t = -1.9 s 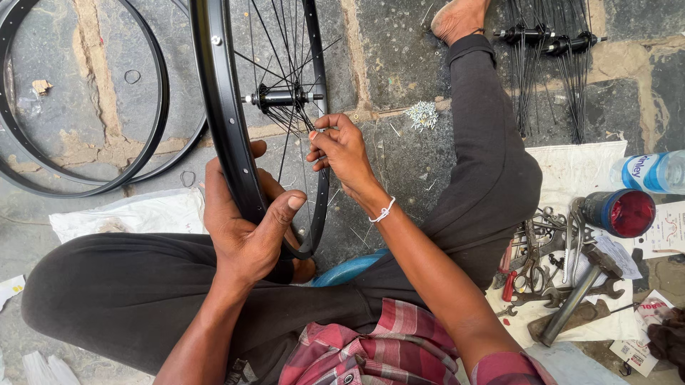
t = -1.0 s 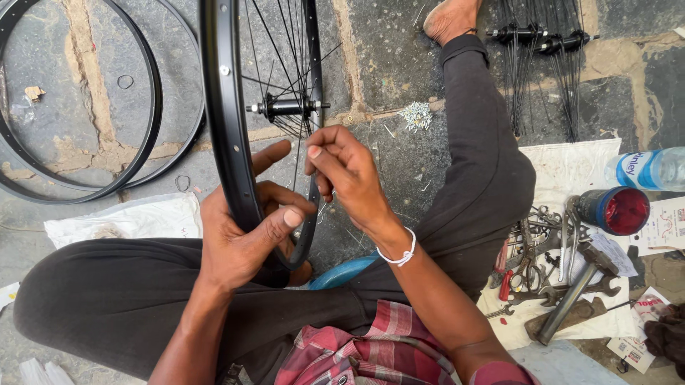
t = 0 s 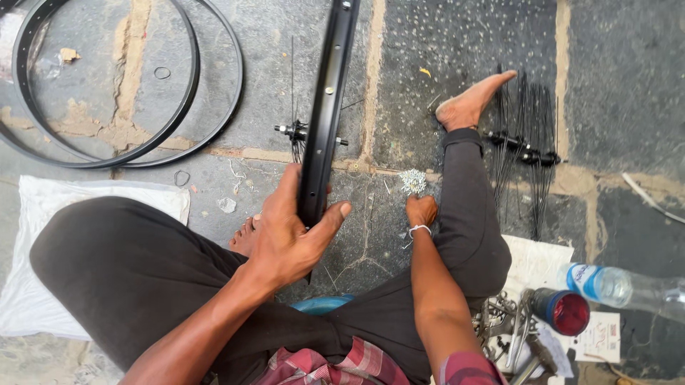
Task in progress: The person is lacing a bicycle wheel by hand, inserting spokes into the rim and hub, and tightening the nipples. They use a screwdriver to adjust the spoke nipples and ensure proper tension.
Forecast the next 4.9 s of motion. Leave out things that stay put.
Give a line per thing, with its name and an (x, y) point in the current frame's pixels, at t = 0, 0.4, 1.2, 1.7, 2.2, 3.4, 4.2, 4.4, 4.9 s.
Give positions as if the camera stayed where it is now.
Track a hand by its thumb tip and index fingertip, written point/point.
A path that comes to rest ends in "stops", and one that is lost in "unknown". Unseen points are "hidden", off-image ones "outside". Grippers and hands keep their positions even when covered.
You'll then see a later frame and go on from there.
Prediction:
black bicycle wheel with hub and spokes: (319, 126) (310, 124) (307, 137) (328, 138) (349, 136) (367, 149) (335, 124) (330, 126) (323, 128)
small silver spoke nipple: hidden (402, 138) (343, 185) hidden hidden hidden hidden hidden hidden
left hand: (346, 204)/(323, 181) (364, 199)/(332, 188) (369, 202)/(346, 183) (334, 185)/(327, 194) (270, 188)/(277, 157) (280, 190)/(282, 156) (331, 188)/(303, 174) (352, 191)/(326, 178) (378, 200)/(349, 176)
right hand: (414, 192)/(417, 201) (417, 143)/(408, 135) (351, 190)/(345, 158) (385, 166)/(390, 153) (271, 198)/(254, 186) (302, 221)/(290, 176) (413, 196)/(418, 196) (410, 197)/(416, 200) (400, 170)/(409, 142)

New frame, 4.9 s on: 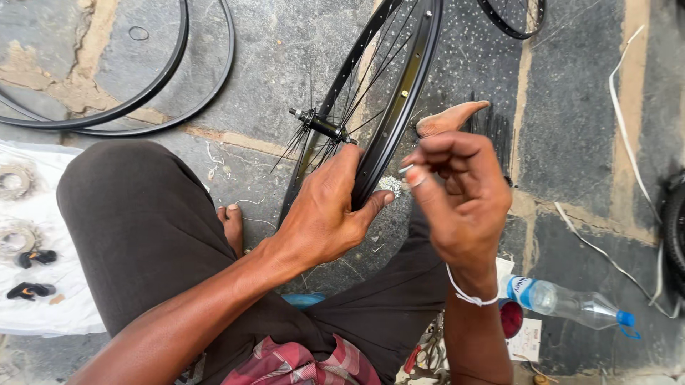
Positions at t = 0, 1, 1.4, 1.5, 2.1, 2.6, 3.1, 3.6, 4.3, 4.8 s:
black bicycle wheel with hub and spokes: (348, 118) (342, 119) (368, 119) (373, 121) (381, 129) (383, 132) (391, 134) (337, 109) (356, 110) (369, 125)
small silver spoke nipple: (406, 169) (364, 176) hidden hidden hidden hidden hidden hidden hidden hidden
left hand: (388, 198)/(364, 170) (378, 197)/(361, 173) (363, 169)/(362, 157) (356, 163)/(354, 134) (323, 153)/(313, 118) (325, 154)/(313, 121) (330, 155)/(318, 123) (324, 196)/(306, 161) (370, 195)/(347, 147) (369, 201)/(361, 158)
right hand: (418, 172)/(432, 146) (371, 176)/(382, 146) (381, 153)/(371, 143) (351, 167)/(330, 169) (305, 172)/(287, 150) (306, 161)/(286, 146) (336, 163)/(315, 138) (311, 156)/(317, 161) (330, 147)/(334, 163) (368, 166)/(360, 154)

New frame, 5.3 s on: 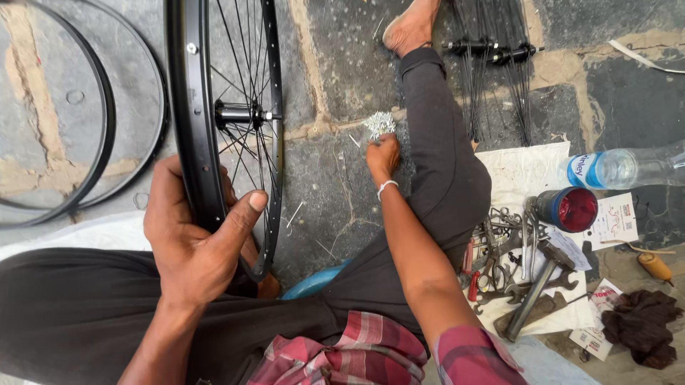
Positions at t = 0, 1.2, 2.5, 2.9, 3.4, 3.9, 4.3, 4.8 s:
black bicycle wheel with hub and spokes: (233, 112) (178, 118) (181, 140) (220, 131) (256, 132) (256, 128) (262, 132) (228, 109)
left hand: (257, 197)/(218, 187) (271, 219)/(233, 163) (266, 211)/(241, 183) (198, 216)/(182, 176) (173, 232)/(162, 190) (173, 228)/(160, 185) (175, 226)/(162, 183) (232, 194)/(169, 159)
right hand: (371, 142)/(381, 138) (373, 133)/(380, 131) (239, 171)/(228, 147) (238, 214)/(210, 181) (205, 235)/(184, 218) (189, 220)/(181, 230) (204, 243)/(165, 210) (391, 143)/(397, 136)

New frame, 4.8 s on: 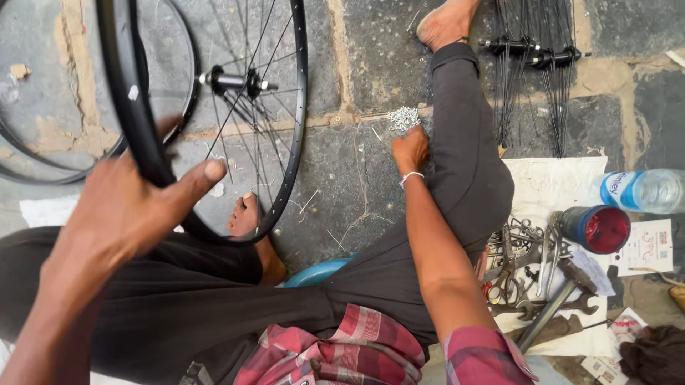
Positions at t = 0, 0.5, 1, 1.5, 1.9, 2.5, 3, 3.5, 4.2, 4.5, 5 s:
black bicycle wheel with hub and spokes: (223, 81) (203, 68) (201, 70) (215, 65) (185, 74) (242, 71) (259, 66) (260, 70) (284, 63) (283, 55) (296, 65)
left hand: (216, 169)/(160, 127) (281, 132)/(244, 124) (295, 104)/(263, 102) (302, 111)/(280, 99) (239, 124)/(226, 99) (122, 159)/(132, 115) (130, 159)/(138, 115) (134, 158)/(140, 116) (203, 163)/(222, 173) (280, 148)/(245, 138) (295, 166)/(278, 132)
right hand: (402, 137)/(410, 131) (404, 138)/(411, 136) (280, 109)/(260, 64) (267, 116)/(233, 78) (256, 74)/(264, 53) (163, 170)/(148, 132) (164, 160)/(150, 144) (162, 151)/(139, 145) (295, 124)/(305, 114) (296, 135)/(298, 143) (306, 126)/(291, 111)

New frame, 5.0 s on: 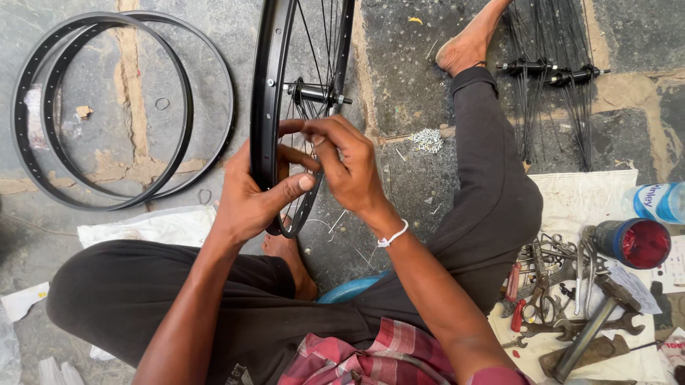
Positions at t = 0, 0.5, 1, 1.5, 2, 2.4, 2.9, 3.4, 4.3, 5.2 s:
black bicycle wheel with hub and spokes: (308, 92) (276, 98) (261, 86) (248, 103) (242, 102) (241, 97) (238, 90) (239, 83) (272, 69) (273, 78)
small silver spoke nipple: hidden hidden (395, 137) (266, 138) (284, 133) hidden hidden hidden hidden hidden
left hand: (307, 178)/(293, 149) (302, 159)/(271, 150) (312, 161)/(283, 156) (314, 153)/(286, 139) (295, 139)/(289, 141) (220, 124)/(214, 83) (214, 123)/(214, 82) (214, 119)/(211, 78) (289, 152)/(254, 123) (331, 140)/(307, 88)
right hand: (317, 144)/(304, 132) (404, 156)/(406, 149) (400, 125)/(402, 131) (270, 138)/(255, 104) (301, 85)/(301, 54) (279, 130)/(255, 107) (265, 132)/(244, 103) (253, 132)/(236, 111) (392, 143)/(395, 137) (306, 88)/(298, 57)

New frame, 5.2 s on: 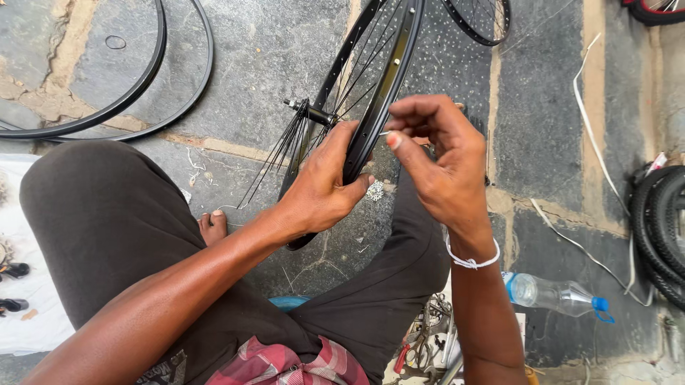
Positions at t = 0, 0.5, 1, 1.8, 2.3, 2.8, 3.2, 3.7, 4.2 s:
black bicycle wheel with hub and spokes: (342, 109) (335, 117) (335, 104) (359, 117) (358, 122) (366, 124) (365, 124) (371, 126) (362, 127)
small silver spoke nipple: (384, 134) (373, 142) hidden hidden hidden hidden hidden hidden hidden
left hand: (370, 179)/(367, 130) (376, 188)/(375, 132) (343, 145)/(338, 139) (262, 137)/(268, 111) (268, 143)/(272, 117) (272, 145)/(273, 117) (276, 139)/(281, 115) (284, 137)/(287, 110) (291, 137)/(292, 113)
right hand: (391, 136)/(396, 111) (378, 144)/(376, 112) (367, 127)/(370, 115) (268, 147)/(264, 124) (273, 141)/(254, 126) (300, 149)/(289, 128) (288, 139)/(263, 122) (293, 156)/(296, 124) (278, 141)/(259, 117)

